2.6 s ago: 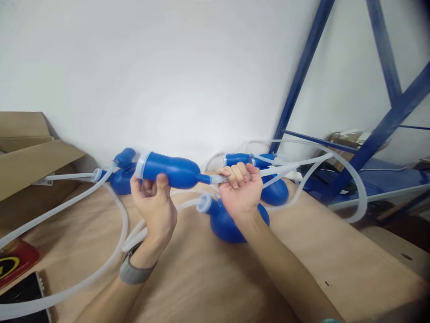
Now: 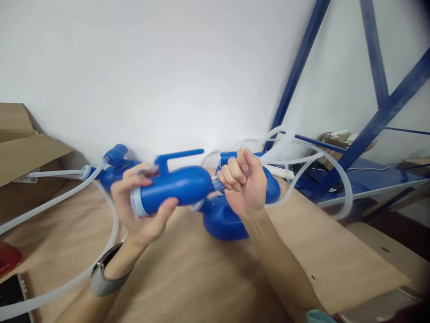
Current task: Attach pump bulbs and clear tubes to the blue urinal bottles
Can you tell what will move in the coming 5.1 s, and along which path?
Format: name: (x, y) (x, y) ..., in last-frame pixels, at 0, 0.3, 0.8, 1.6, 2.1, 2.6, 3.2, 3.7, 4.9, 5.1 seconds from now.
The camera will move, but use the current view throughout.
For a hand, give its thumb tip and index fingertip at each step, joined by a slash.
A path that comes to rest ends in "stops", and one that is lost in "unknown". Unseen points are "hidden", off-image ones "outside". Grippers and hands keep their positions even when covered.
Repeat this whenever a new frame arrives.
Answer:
blue pump bulb with handle: (176, 188) (168, 174) (183, 180) (177, 190) (165, 172) (164, 172) (164, 172) (162, 172) (187, 187) (195, 194)
clear tube: (277, 149) (255, 148) (271, 149) (277, 139) (253, 147) (253, 147) (251, 152) (250, 152) (266, 175) (265, 177)
left hand: (172, 188)/(144, 178) (157, 166)/(143, 168) (175, 175)/(166, 174) (184, 204)/(155, 185) (163, 175)/(145, 165) (159, 175)/(142, 164) (165, 172)/(143, 163) (164, 172)/(141, 162) (189, 201)/(188, 172) (193, 209)/(213, 203)
right hand: (243, 146)/(247, 172) (210, 181)/(205, 159) (246, 145)/(244, 156) (255, 147)/(248, 169) (214, 163)/(205, 178) (209, 172)/(204, 183) (204, 173)/(203, 185) (201, 173)/(200, 183) (231, 204)/(228, 194) (221, 203)/(220, 193)

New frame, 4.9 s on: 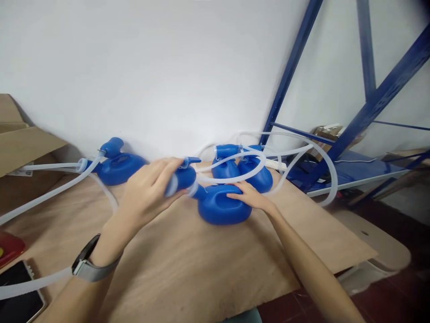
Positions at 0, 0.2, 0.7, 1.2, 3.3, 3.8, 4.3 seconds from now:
blue pump bulb with handle: (183, 178) (191, 184) (198, 196) (189, 183) (172, 164) (164, 157) (155, 155)
blue urinal bottle: (224, 204) (215, 207) (216, 208) (206, 211) (180, 194) (173, 182) hidden
clear tube: (259, 166) (258, 168) (256, 168) (245, 172) (229, 204) (226, 180) (220, 174)
blue urinal bottle: (121, 169) (121, 169) (121, 169) (121, 169) (119, 170) (118, 162) (184, 198)
blue pump bulb with handle: (112, 147) (112, 147) (112, 147) (112, 147) (103, 148) (79, 142) (167, 171)
clear tube: (57, 275) (57, 275) (57, 275) (57, 275) (75, 277) (77, 316) outside
left hand: (185, 189)/(183, 161) (188, 196)/(208, 191) (191, 213)/(204, 214) (188, 196)/(198, 197) (110, 167)/(89, 165) (84, 168)/(68, 170) (141, 201)/(136, 184)
right hand: (225, 194)/(223, 184) (216, 193)/(215, 184) (229, 181)/(225, 180) (214, 198)/(216, 182) unknown

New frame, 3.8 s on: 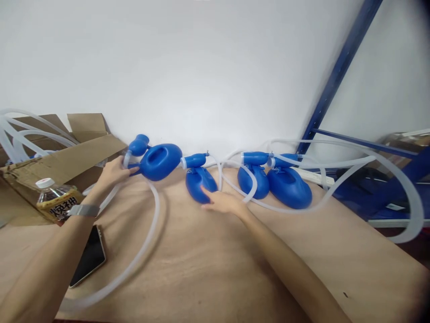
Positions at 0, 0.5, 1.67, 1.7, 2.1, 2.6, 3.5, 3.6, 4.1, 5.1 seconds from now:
blue urinal bottle: (200, 184) hidden (195, 174) stops
clear tube: (253, 188) (249, 180) stops
blue urinal bottle: (160, 161) (211, 197) (225, 218) (225, 218) (225, 219) (227, 218) (233, 221) stops
blue pump bulb with handle: (139, 144) (199, 170) (213, 188) (213, 188) (207, 185) (207, 185) (207, 185) (207, 185) (197, 189) (209, 173)
clear tube: (124, 275) (144, 305) (164, 283) (164, 283) (166, 273) (155, 274) (155, 274) (155, 274) (135, 296) (156, 269)
white plastic ring: hidden hidden hidden hidden hidden (192, 197) (194, 200) (193, 200) (158, 212) (158, 212)
white round lid with strap: hidden (222, 159) hidden hidden hidden (214, 187) (214, 187) (214, 187) (221, 182) (237, 168)
white tube connector cap: hidden hidden hidden hidden (168, 194) (145, 217) stops
left hand: (138, 164)/(129, 165) (175, 195)/(172, 180) (204, 201)/(203, 201) (204, 201)/(204, 201) (196, 174)/(196, 185) (183, 179)/(177, 183) (199, 207)/(183, 204) (192, 208)/(181, 206) (189, 193)/(186, 190) (189, 177)/(191, 176)
right hand: (202, 207)/(201, 186) (230, 164)/(219, 168) (223, 214)/(211, 199) (223, 214)/(211, 199) (223, 214)/(210, 199) (226, 213)/(214, 198) (234, 215)/(218, 201) (234, 214)/(220, 200) (215, 195)/(212, 193) (215, 171)/(221, 165)

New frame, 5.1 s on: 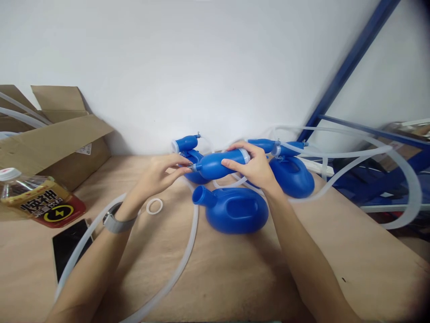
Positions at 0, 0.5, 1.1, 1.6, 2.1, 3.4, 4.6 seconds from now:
blue pump bulb with handle: (219, 164) (224, 170) (222, 167) (224, 165) (217, 167) (141, 169) hidden
clear tube: (158, 297) (165, 294) (174, 293) (175, 289) (165, 285) outside outside
white plastic ring: hidden hidden hidden hidden hidden (169, 167) (196, 183)
white round lid with strap: (245, 157) (245, 160) (246, 155) (251, 153) (236, 157) hidden (161, 219)
left hand: (189, 168)/(191, 165) (192, 173)/(193, 179) (209, 178)/(206, 163) (208, 173)/(188, 182) (181, 163)/(177, 158) (148, 182)/(148, 164) unknown
right hand: (220, 160)/(226, 153) (221, 165)/(226, 155) (234, 144)/(229, 153) (244, 142)/(238, 151) (228, 148)/(232, 151) (161, 179)/(171, 159) (198, 197)/(195, 187)

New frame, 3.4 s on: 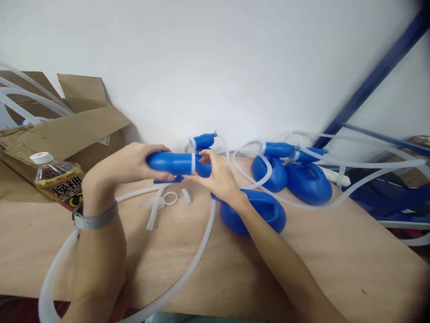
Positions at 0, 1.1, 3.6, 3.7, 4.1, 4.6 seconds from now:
blue pump bulb with handle: (171, 163) hidden (197, 191) (197, 191) (199, 192) (228, 168)
white plastic ring: (170, 197) (170, 197) hidden hidden hidden (234, 164)
white plastic ring: (193, 163) (222, 182) (260, 194) stops
right hand: (185, 175)/(195, 156) (222, 196)/(218, 185) (279, 215)/(270, 182) (251, 211)/(243, 186) (199, 201)/(204, 177) (221, 182)/(250, 134)

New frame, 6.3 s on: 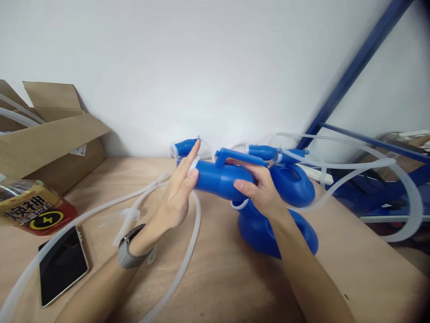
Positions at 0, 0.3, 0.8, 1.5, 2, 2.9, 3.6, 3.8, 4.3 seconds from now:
blue pump bulb with handle: (223, 180) (226, 179) (216, 193) (174, 204) stops
clear tube: (165, 299) (165, 299) (165, 299) (165, 299) (165, 299) (165, 299) outside hidden outside
white plastic ring: (194, 169) (198, 172) (191, 192) (166, 199) (159, 201) stops
white plastic ring: (239, 203) (239, 203) (240, 201) (240, 200) (243, 198) (239, 197) (233, 196) stops
white tube connector cap: (130, 214) (130, 214) (130, 214) (129, 216) (129, 217) (160, 227) (154, 176) (211, 188) (234, 186)
left hand: (195, 172)/(199, 143) (210, 178)/(206, 149) (219, 201)/(212, 160) (174, 200)/(171, 188) (135, 218)/(137, 211) (153, 233)/(166, 211) (151, 163)/(165, 165) (204, 177)/(207, 169) (221, 178)/(221, 164)
right hand: (228, 178)/(219, 162) (229, 175)/(221, 160) (213, 189)/(208, 175) (259, 214)/(252, 199) (266, 220)/(262, 199) (263, 218)/(262, 200) (257, 218)/(255, 200) (254, 218)/(254, 201) (252, 217)/(252, 201)

